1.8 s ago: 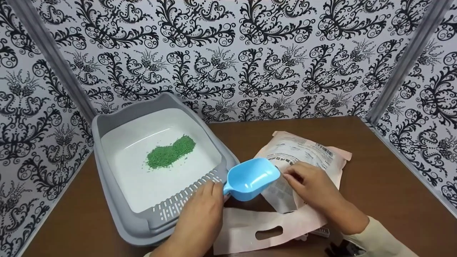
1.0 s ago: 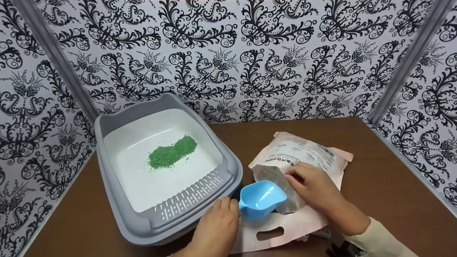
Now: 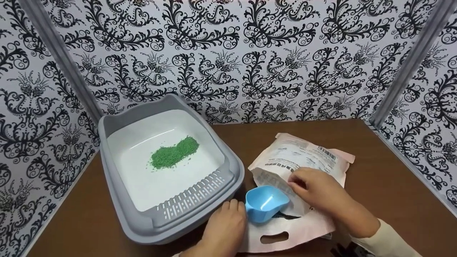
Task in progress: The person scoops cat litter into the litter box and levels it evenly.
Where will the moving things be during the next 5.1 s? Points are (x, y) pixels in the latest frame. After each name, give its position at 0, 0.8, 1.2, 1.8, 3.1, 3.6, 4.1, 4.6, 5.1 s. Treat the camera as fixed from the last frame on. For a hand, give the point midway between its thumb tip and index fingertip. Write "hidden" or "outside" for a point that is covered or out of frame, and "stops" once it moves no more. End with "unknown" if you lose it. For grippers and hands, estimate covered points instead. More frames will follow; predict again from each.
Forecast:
blue plastic scoop: (265, 203) (272, 194) (280, 188) (287, 178) hidden hidden hidden (292, 169) (291, 171)
left hand: (239, 214) (253, 200) (265, 193) (279, 186) (294, 178) (293, 177) (291, 176) (284, 182) (283, 186)
right hand: (291, 186) (297, 176) (298, 176) (298, 174) (300, 169) (299, 170) stops

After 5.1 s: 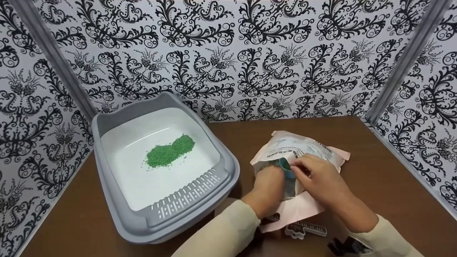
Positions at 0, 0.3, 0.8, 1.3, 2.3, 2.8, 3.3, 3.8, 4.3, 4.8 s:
blue plastic scoop: (286, 168) (286, 169) (284, 171) (280, 173) (274, 177) (269, 180) (258, 182) (244, 172) (235, 163) (228, 159)
left hand: (279, 183) (279, 185) (273, 184) (263, 189) (253, 193) (247, 197) (235, 202) (221, 193) (212, 185) (204, 181)

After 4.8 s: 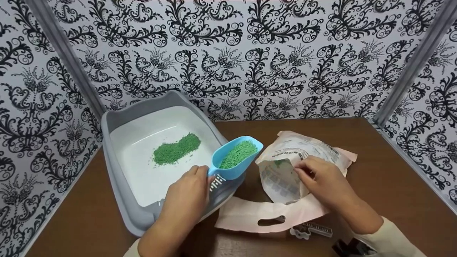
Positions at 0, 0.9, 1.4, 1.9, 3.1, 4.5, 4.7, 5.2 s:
blue plastic scoop: (235, 158) (190, 152) (177, 151) (170, 149) (171, 148) (176, 145) (177, 143) (179, 138)
left hand: (212, 179) (169, 173) (157, 167) (149, 159) (155, 148) (162, 145) (163, 144) (165, 140)

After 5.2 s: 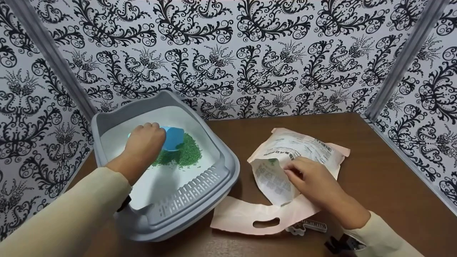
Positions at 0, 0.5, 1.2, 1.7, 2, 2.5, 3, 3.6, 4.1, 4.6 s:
blue plastic scoop: (171, 138) (172, 137) (173, 139) (180, 144) (192, 149) (216, 156) (225, 155) (247, 174) (255, 187) (258, 200)
left hand: (157, 141) (157, 140) (149, 147) (158, 157) (169, 165) (191, 173) (201, 174) (220, 190) (232, 203) (237, 210)

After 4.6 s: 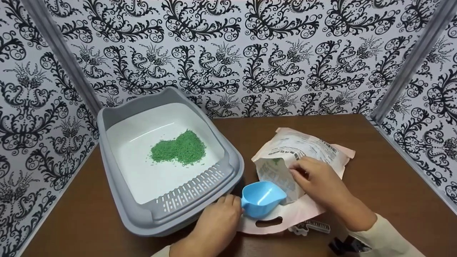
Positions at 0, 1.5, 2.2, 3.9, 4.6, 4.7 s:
blue plastic scoop: (261, 199) (272, 184) (281, 169) hidden (287, 164) (287, 164)
left hand: (240, 208) (259, 191) (274, 179) (287, 170) (279, 173) (278, 173)
right hand: (292, 173) (295, 171) (299, 166) stops

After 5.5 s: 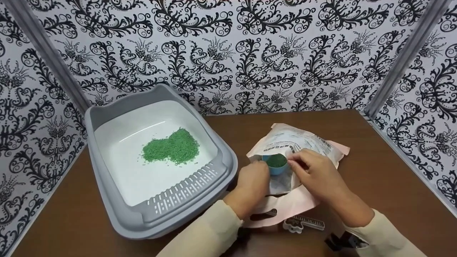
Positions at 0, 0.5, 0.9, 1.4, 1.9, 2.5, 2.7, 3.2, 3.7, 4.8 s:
blue plastic scoop: (275, 164) (272, 167) (272, 169) (273, 170) (272, 172) (256, 174) (248, 168) (226, 157) (221, 157) (171, 151)
left hand: (263, 175) (258, 183) (257, 188) (258, 188) (250, 186) (230, 193) (223, 189) (202, 183) (197, 182) (149, 173)

